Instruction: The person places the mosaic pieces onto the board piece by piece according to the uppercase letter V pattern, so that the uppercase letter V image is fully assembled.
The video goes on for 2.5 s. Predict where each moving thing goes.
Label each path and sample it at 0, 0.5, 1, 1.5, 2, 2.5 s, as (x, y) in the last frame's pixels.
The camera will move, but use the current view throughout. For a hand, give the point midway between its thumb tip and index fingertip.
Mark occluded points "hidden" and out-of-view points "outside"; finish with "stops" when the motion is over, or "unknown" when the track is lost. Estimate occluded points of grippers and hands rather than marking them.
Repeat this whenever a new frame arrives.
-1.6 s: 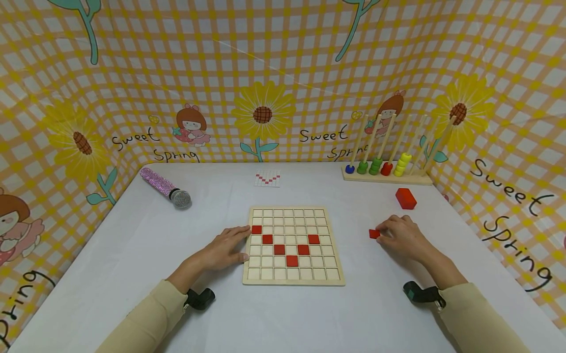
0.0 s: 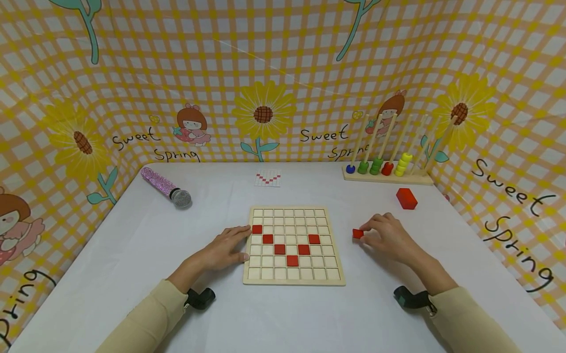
small red square mosaic tile: (357, 233) (344, 233) (333, 232) (327, 230) stops
right hand: (374, 235) (360, 234) (349, 232) (344, 230) stops

